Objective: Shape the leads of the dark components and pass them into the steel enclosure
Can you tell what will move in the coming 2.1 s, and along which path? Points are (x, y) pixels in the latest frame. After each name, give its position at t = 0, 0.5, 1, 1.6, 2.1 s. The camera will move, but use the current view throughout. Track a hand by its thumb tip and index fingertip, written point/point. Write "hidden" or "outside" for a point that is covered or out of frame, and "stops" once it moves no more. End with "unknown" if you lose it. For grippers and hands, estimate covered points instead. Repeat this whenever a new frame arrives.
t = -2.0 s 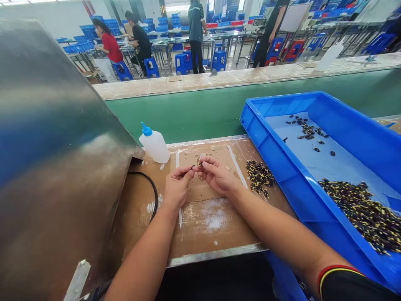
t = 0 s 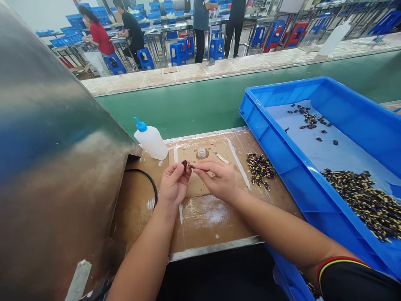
left hand: (183, 165)/(181, 165) (187, 167)/(184, 165) (188, 167)/(185, 165) (190, 167)/(187, 165) (192, 167)/(191, 162)

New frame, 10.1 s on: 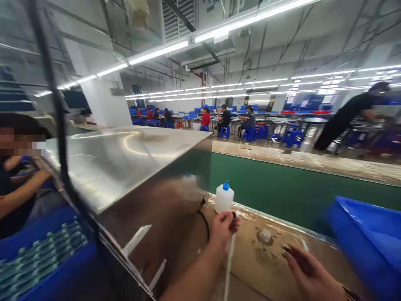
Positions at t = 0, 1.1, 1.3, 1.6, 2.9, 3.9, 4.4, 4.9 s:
small dark brown shell piece: (234, 215) (249, 227) (249, 225) (250, 226) (250, 226) (254, 226) (260, 231) (263, 234)
small black and yellow component: (286, 248) (286, 243) (278, 233) (270, 231) (270, 230) (268, 240) stops
left hand: (235, 213)/(235, 216) (253, 226)/(250, 227) (253, 227)/(250, 226) (254, 230)/(249, 223) (252, 225)/(248, 226) (254, 228)/(250, 226) (259, 232)/(255, 231) (263, 236)/(258, 235)
right hand: (283, 253)/(287, 247) (287, 244)/(281, 235) (281, 235)/(277, 231) (275, 231)/(269, 227) (275, 231)/(267, 226) (273, 244)/(270, 240) (275, 249)/(272, 241) (274, 250)/(271, 242)

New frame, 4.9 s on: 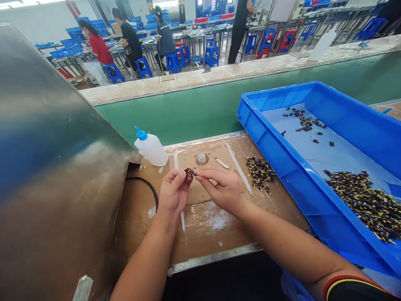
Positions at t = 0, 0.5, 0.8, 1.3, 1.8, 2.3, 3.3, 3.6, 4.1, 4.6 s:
left hand: (186, 173)/(185, 173) (188, 173)/(187, 173) (189, 173)/(187, 173) (191, 174)/(190, 172) (195, 174)/(196, 170) (193, 176)/(195, 174) (191, 178)/(193, 177) (192, 178)/(194, 175) (190, 175)/(194, 175) (190, 174)/(193, 176)
right hand: (200, 178)/(194, 175) (200, 177)/(194, 174) (200, 176)/(194, 173) (201, 174)/(194, 171) (203, 172)/(197, 170) (202, 174)/(197, 171) (198, 174)/(199, 170) (199, 173)/(199, 169) (200, 177)/(198, 175) (198, 173)/(200, 170)

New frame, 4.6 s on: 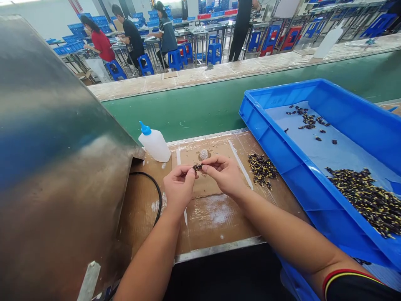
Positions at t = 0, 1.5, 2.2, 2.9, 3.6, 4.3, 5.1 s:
small dark brown shell piece: (195, 168) (196, 165) (193, 165) (187, 161) (181, 160) (182, 161) (184, 161)
small black and yellow component: (199, 167) (200, 165) (196, 167) (190, 163) (184, 162) stops
small pale applicator stick: (223, 157) (223, 157) (223, 157) (220, 154) (221, 152) (212, 153) (212, 153)
left hand: (193, 169)/(196, 171) (196, 167)/(196, 166) (191, 164)/(191, 166) (187, 161)/(186, 160) (180, 160)/(180, 158) (180, 160)/(181, 160) (181, 160)/(183, 160)
right hand: (201, 168)/(203, 165) (203, 165)/(204, 162) (196, 172)/(199, 169) (221, 152)/(216, 150) (220, 151)/(219, 151) (216, 155)/(212, 154) (216, 155)/(213, 154)

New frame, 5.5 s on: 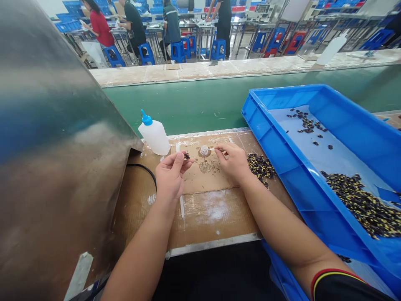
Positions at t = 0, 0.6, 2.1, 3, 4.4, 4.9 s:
small dark brown shell piece: (185, 155) (187, 155) (193, 157) (191, 158) (198, 158) (198, 158)
small black and yellow component: (187, 156) (188, 157) (195, 160) (194, 159) (199, 160) (200, 160)
small pale applicator stick: (214, 148) (217, 148) (203, 160) (211, 155) (206, 156) (206, 157)
left hand: (185, 153)/(185, 153) (185, 153)/(186, 154) (193, 155)/(192, 156) (191, 154)/(189, 156) (199, 165)/(199, 159) (199, 165)/(200, 161)
right hand: (218, 150)/(214, 150) (218, 150)/(215, 149) (211, 164)/(206, 164) (219, 157)/(215, 157) (205, 164)/(201, 163) (206, 165)/(202, 164)

